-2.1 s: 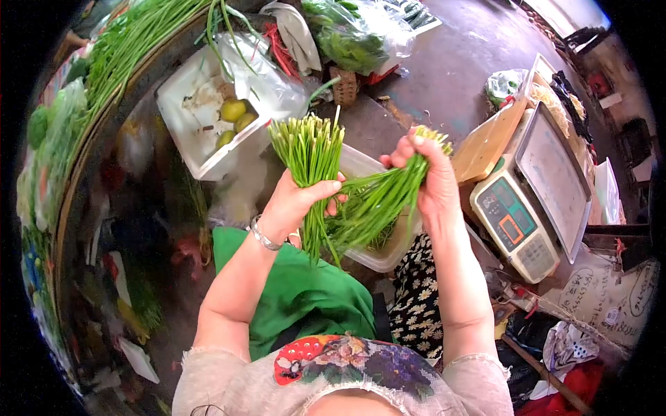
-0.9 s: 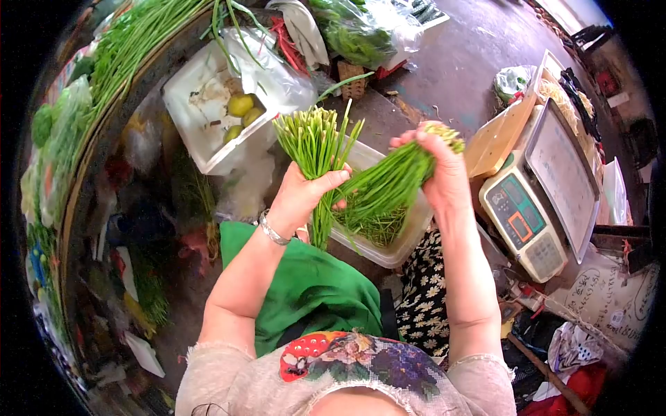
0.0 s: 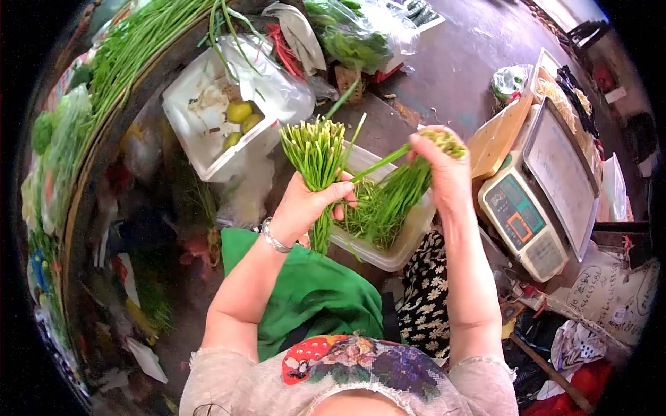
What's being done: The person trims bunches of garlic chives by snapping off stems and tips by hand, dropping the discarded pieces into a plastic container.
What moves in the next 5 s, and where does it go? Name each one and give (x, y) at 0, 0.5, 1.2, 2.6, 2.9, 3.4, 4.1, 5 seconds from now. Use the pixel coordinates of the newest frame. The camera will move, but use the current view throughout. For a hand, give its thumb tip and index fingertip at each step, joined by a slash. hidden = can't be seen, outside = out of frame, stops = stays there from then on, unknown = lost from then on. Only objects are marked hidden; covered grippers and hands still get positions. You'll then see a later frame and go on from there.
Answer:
bunch of garlic chives: (318, 172) (333, 178) (308, 166) (345, 181) (345, 180) (344, 173) (340, 173) (333, 166)
bunch of garlic chives: (408, 183) (399, 191) (397, 193) (385, 218) (384, 217) (385, 214) (382, 215) (380, 217)
left hand: (349, 184)/(347, 179) (361, 199)/(358, 196) (339, 177)/(341, 166) (364, 211)/(367, 202) (368, 204)/(373, 190) (361, 192)/(363, 182) (364, 194)/(364, 185) (358, 182)/(358, 177)
right hand: (415, 139)/(421, 135) (391, 149)/(390, 135) (393, 152)/(400, 144) (387, 172)/(390, 147) (381, 170)/(388, 152) (388, 162)/(390, 146) (384, 166)/(387, 155) (380, 166)/(384, 158)

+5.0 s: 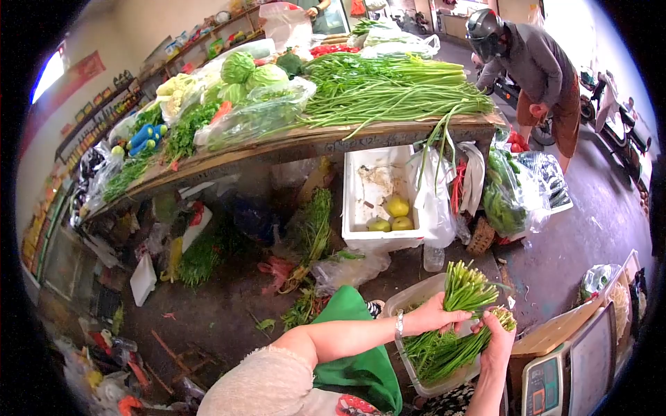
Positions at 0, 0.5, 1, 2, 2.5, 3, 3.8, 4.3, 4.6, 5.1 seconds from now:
bunch of garlic chives: (460, 297) (458, 294) (456, 291) (451, 282) (456, 287) (451, 283) (460, 299) (457, 296) (456, 296) (451, 290)
bunch of garlic chives: (466, 345) (470, 344) (473, 343) (500, 339) (467, 338) (497, 339) (470, 343) (465, 340) (471, 342) (482, 342)
left hand: (469, 316)/(468, 313) (467, 312)/(466, 312) (465, 309)/(465, 307) (458, 299)/(454, 295) (468, 304)/(469, 300) (461, 300)/(459, 294) (469, 319)/(468, 316) (466, 316)/(467, 313) (465, 316)/(466, 310) (460, 306)/(460, 299)
right hand: (488, 313)/(492, 309) (496, 311)/(501, 309) (504, 311)/(506, 307) (537, 313)/(540, 313) (484, 312)/(489, 310) (548, 317)/(548, 313) (495, 314)/(500, 312) (491, 313)/(496, 308) stops

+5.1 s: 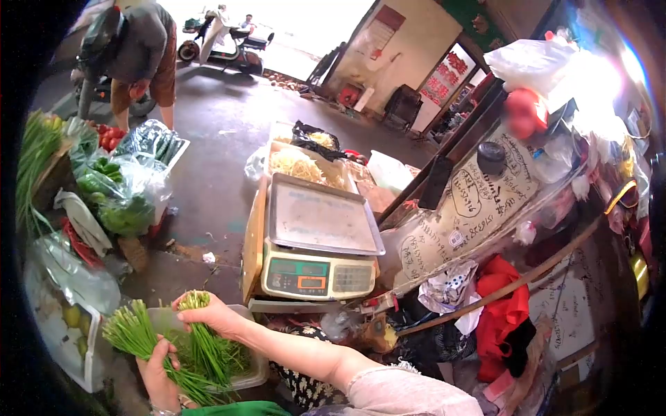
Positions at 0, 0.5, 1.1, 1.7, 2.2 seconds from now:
bunch of garlic chives: (144, 343) (139, 343) (132, 346) (138, 342) (116, 352)
bunch of garlic chives: (206, 338) (196, 333) (182, 347) (183, 347) (206, 309)
left hand: (163, 343)/(157, 337) (158, 343)/(155, 336) (154, 349)/(149, 341) (158, 346)/(156, 335) (137, 354)/(138, 353)
right hand: (181, 316)/(176, 306) (180, 309)/(179, 302) (157, 310)/(152, 300) (166, 311)/(163, 307) (184, 271)/(188, 262)

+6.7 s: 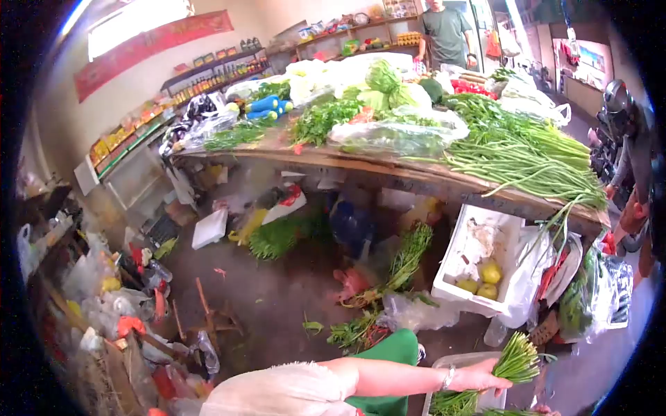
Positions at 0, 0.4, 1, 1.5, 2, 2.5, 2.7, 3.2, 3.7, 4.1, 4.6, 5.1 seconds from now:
bunch of garlic chives: (510, 368) (511, 371) (508, 390) (511, 369) (512, 374) (507, 364) (509, 364) (510, 377) (508, 367) (510, 375) stops
bunch of garlic chives: (512, 412) (503, 415) outside outside (507, 415) outside outside outside stops
left hand: (508, 385)/(508, 379) (505, 386)/(506, 382) (506, 405)/(505, 404) (516, 386)/(512, 385) (517, 393)/(518, 389) (512, 381)/(513, 377) (513, 383)/(511, 386) (511, 396)/(510, 394) (509, 388)/(509, 383) (506, 396)/(505, 392) (504, 394)/(502, 392) (500, 385)/(499, 376)
right hand: (550, 413)/(554, 413) (537, 408)/(539, 408) (524, 399)/(531, 390) (549, 406)/(553, 404) (530, 398)/(534, 392) outside (548, 403)/(552, 399) (528, 397)/(531, 395) (531, 396)/(536, 388) (531, 398)/(531, 393) (536, 398)/(536, 398) (549, 403)/(548, 406)

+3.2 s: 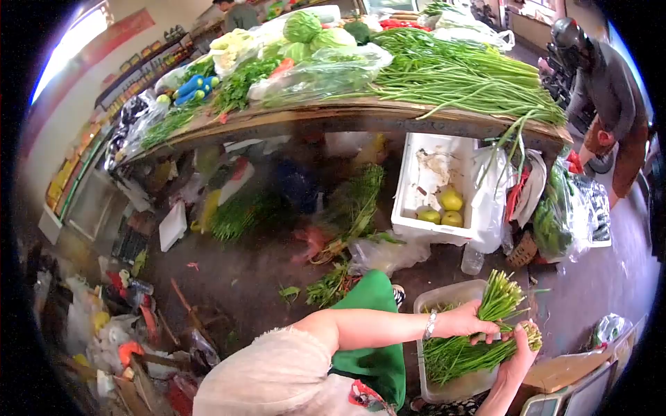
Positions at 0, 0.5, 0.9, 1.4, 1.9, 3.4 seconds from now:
left hand: (500, 328)/(498, 326) (495, 319)/(494, 314) (495, 328)/(493, 324) (492, 326)/(489, 324) (486, 317)/(482, 306) (484, 324)/(477, 322)
right hand: (520, 327)/(522, 324) (523, 326)/(526, 315) (523, 327)/(522, 322) (529, 328)/(529, 326) (545, 332)/(545, 335) (505, 325)/(510, 319)

